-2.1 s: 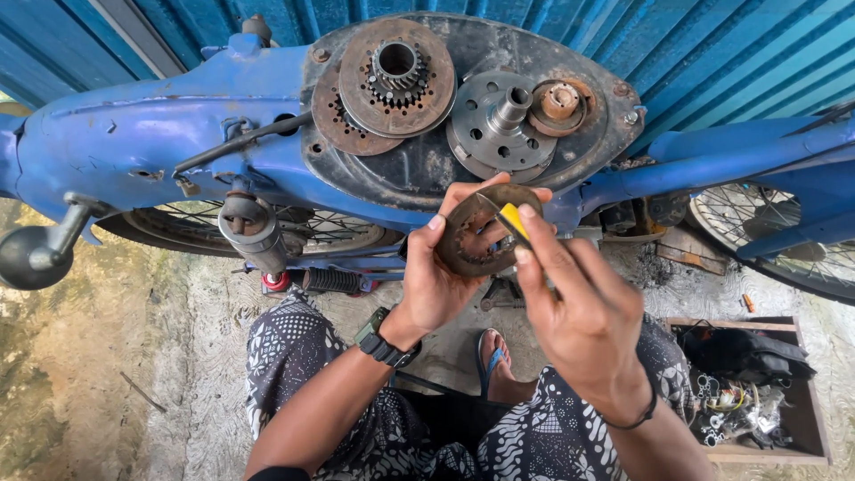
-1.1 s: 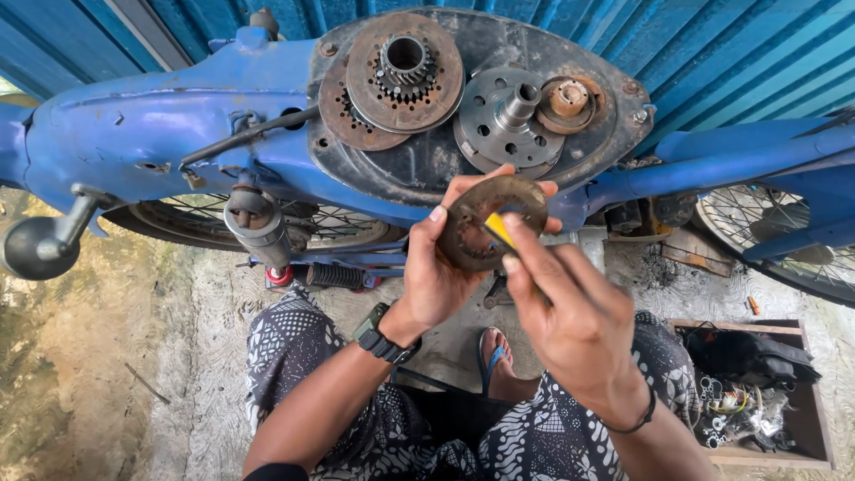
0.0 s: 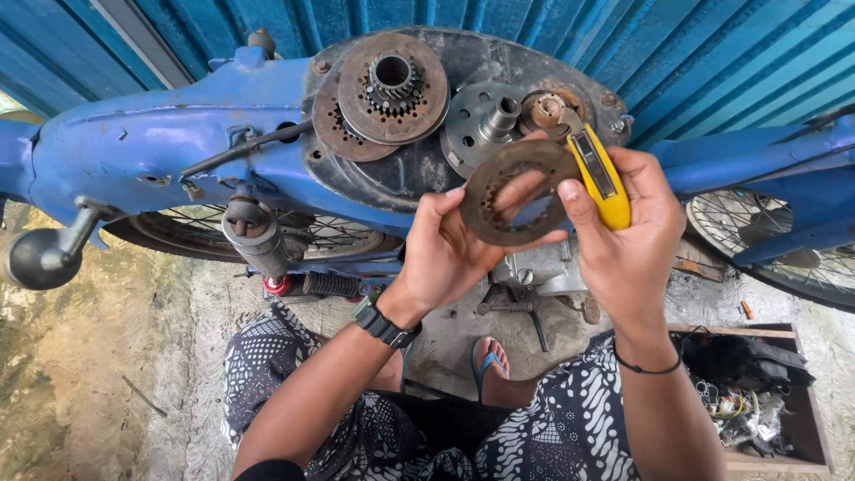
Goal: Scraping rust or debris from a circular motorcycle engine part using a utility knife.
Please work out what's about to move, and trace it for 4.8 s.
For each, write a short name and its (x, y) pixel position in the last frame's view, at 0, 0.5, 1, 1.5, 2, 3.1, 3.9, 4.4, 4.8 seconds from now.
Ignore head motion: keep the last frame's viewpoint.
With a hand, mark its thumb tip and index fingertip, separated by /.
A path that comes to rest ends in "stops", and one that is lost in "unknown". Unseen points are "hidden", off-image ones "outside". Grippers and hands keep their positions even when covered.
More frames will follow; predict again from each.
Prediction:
yellow utility knife: (597, 174) (551, 204) (522, 224) (522, 221) (532, 221) (490, 224) (475, 232) stops
rusty clutch plate: (521, 192) (491, 193) (490, 200) (487, 200) (489, 202) (486, 205) stops
left hand: (464, 184)/(531, 150) (441, 169)/(513, 134) (443, 180)/(509, 146) (440, 180)/(504, 146) (443, 184)/(509, 149) (438, 193)/(498, 156) (435, 192)/(489, 155) stops
right hand: (565, 184)/(592, 157) (539, 205)/(554, 173) (512, 234)/(528, 214) (514, 230)/(526, 205) (523, 228)/(536, 212) (492, 258)/(493, 239) (476, 264)/(474, 243) (477, 265)/(478, 243) (475, 268)/(487, 249)

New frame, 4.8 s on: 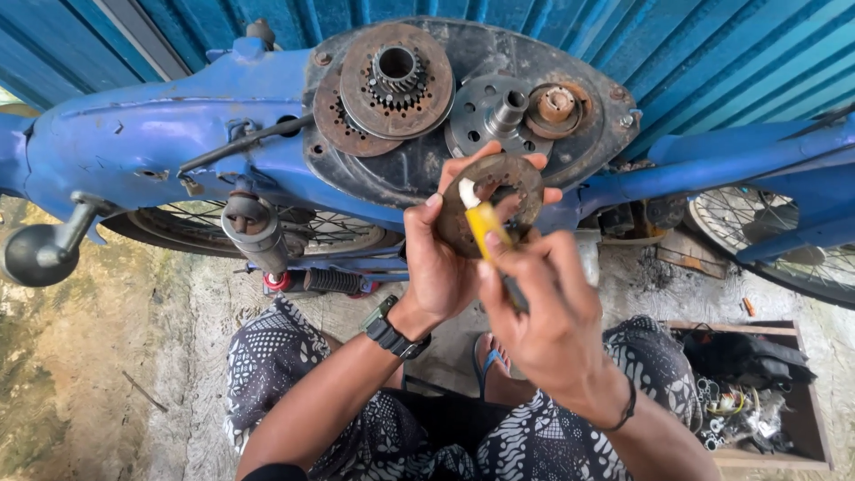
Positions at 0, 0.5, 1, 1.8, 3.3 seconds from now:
right hand: (484, 269)/(496, 251) (478, 276)/(488, 254) (480, 273)/(487, 257) (493, 265)/(506, 254) (475, 275)/(478, 257)

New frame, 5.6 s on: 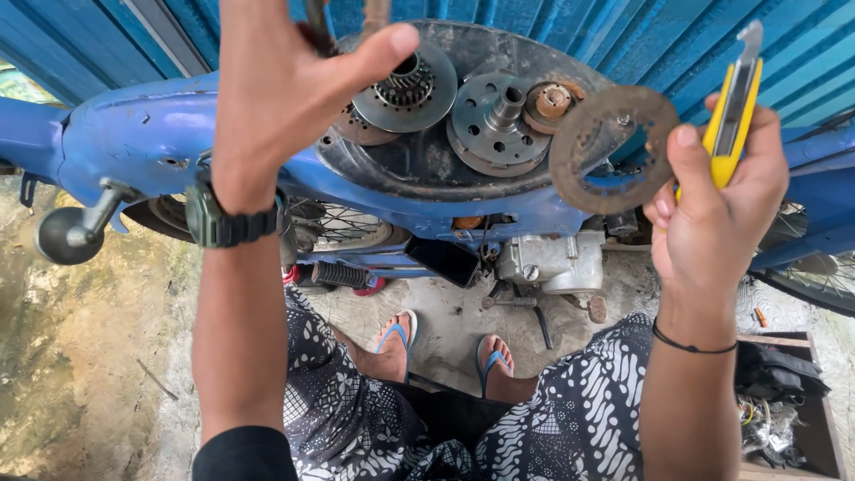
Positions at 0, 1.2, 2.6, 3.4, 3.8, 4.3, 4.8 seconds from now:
yellow utility knife: (729, 118) (603, 78) (643, 239) (596, 265) (582, 269) stops
rusty clutch plate: (615, 150) (510, 112) stops
rusty clutch plate: (358, 16) (450, 215) (565, 271) (531, 244) (524, 253) (522, 258) (517, 258)
left hand: (391, 46)/outside (409, 195)/(436, 197) (514, 247)/(585, 206) (485, 213)/(569, 185) (485, 229)/(554, 198) (484, 236)/(548, 205) (481, 239)/(543, 207)
right hand: (678, 125)/(702, 117) (575, 88)/(592, 73) (608, 250)/(640, 222) (579, 263)/(606, 236) (564, 268)/(584, 258) (559, 273)/(582, 265) (557, 275)/(577, 265)

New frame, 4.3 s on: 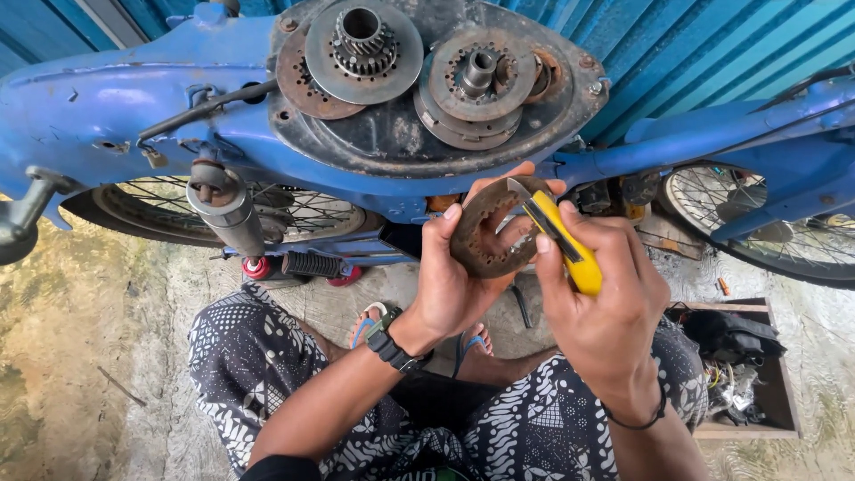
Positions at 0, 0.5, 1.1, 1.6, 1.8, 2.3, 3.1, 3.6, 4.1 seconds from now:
yellow utility knife: (561, 239) (558, 240) (554, 246) (555, 246) (550, 250) (535, 258) (540, 257) (559, 249) (558, 249)
left hand: (460, 206)/(526, 172) (457, 209)/(521, 174) (456, 205)/(518, 180) (453, 211)/(513, 186) (456, 208)/(516, 184) (459, 207)/(521, 186) (467, 207)/(545, 178) (468, 211)/(545, 184) (463, 220)/(537, 192)
right hand: (539, 242)/(562, 232) (537, 244)/(557, 233) (534, 251)/(555, 241) (534, 251)/(557, 246) (533, 249)/(554, 240) (524, 258)/(546, 244) (528, 253)/(546, 236) (537, 255)/(558, 239) (537, 253)/(555, 235)

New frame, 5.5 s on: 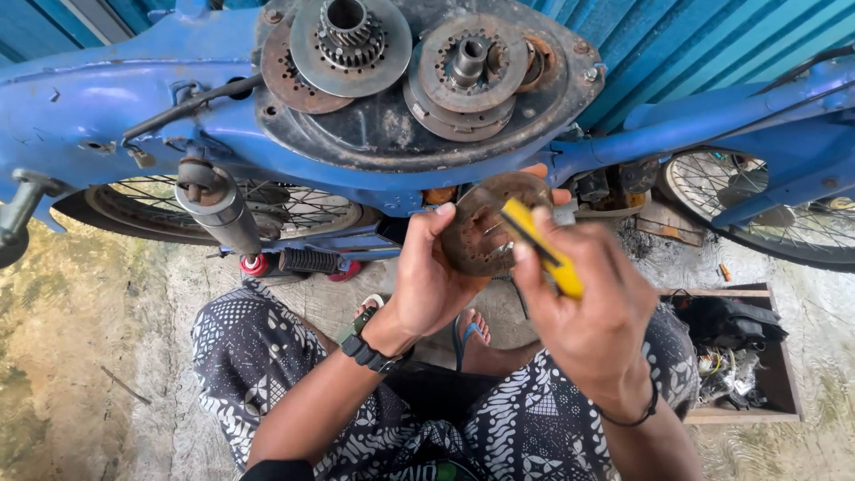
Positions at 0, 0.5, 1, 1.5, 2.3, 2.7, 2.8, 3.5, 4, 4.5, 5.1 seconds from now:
yellow utility knife: (540, 246) (506, 244) (492, 242) (490, 229) (513, 227) (477, 242) (496, 230) (487, 246) (508, 231) (511, 226) (512, 223)
rusty clutch plate: (496, 223) (480, 215) (459, 218) stops
left hand: (458, 206)/(533, 180) (437, 195)/(517, 174) (418, 199)/(493, 174) (414, 198)/(487, 173) (418, 199)/(490, 182) (417, 197)/(482, 185) (417, 197)/(485, 185) (418, 198)/(498, 173) (422, 198)/(498, 180) (418, 202)/(498, 169) (412, 208)/(487, 160)
right hand: (522, 245)/(540, 229) (496, 243)/(516, 223) (485, 241)/(497, 227) (472, 236)/(486, 218) (491, 230)/(508, 218) (469, 242)/(486, 231) (483, 230)/(495, 215) (477, 245)/(488, 231) (486, 236)/(503, 224) (493, 229)/(506, 216) (496, 227)/(510, 215)

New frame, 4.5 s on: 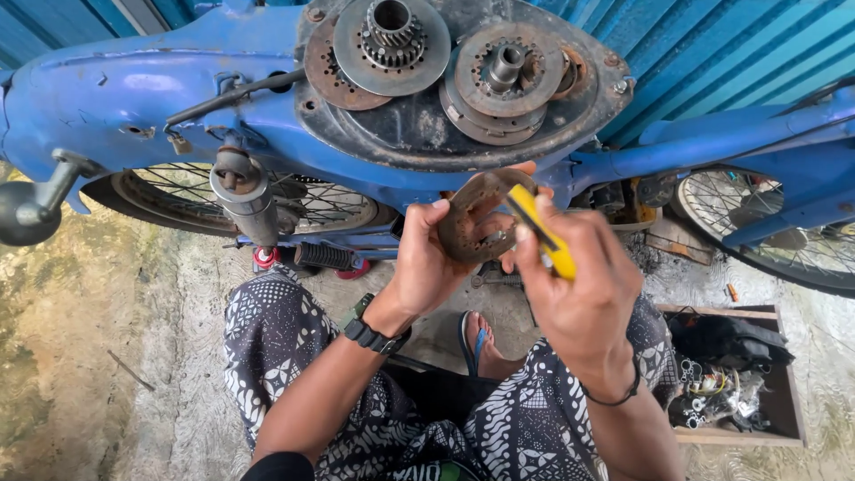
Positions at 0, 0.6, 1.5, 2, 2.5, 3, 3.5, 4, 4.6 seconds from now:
yellow utility knife: (540, 228) (541, 226) (530, 237) (550, 221) (557, 213) (531, 224) (580, 199) (555, 221) (541, 222)
rusty clutch plate: (488, 215) (485, 214) (483, 214) (478, 213) (456, 195) (462, 201) (496, 220) (489, 210) (491, 213)
left hand: (451, 200)/(528, 173) (446, 205)/(520, 163) (445, 214)/(517, 164) (437, 201)/(509, 164) (405, 167)/(473, 137) (404, 170)/(474, 135) (451, 179)/(524, 174) (447, 186)/(516, 166) (457, 196)/(517, 163)
right hand: (522, 231)/(536, 219) (525, 229)/(540, 218) (518, 233)/(533, 221) (534, 220)/(556, 206) (542, 216)/(562, 187) (504, 232)/(524, 220) (545, 197)/(567, 184) (541, 211)/(555, 178) (527, 216)/(536, 194)

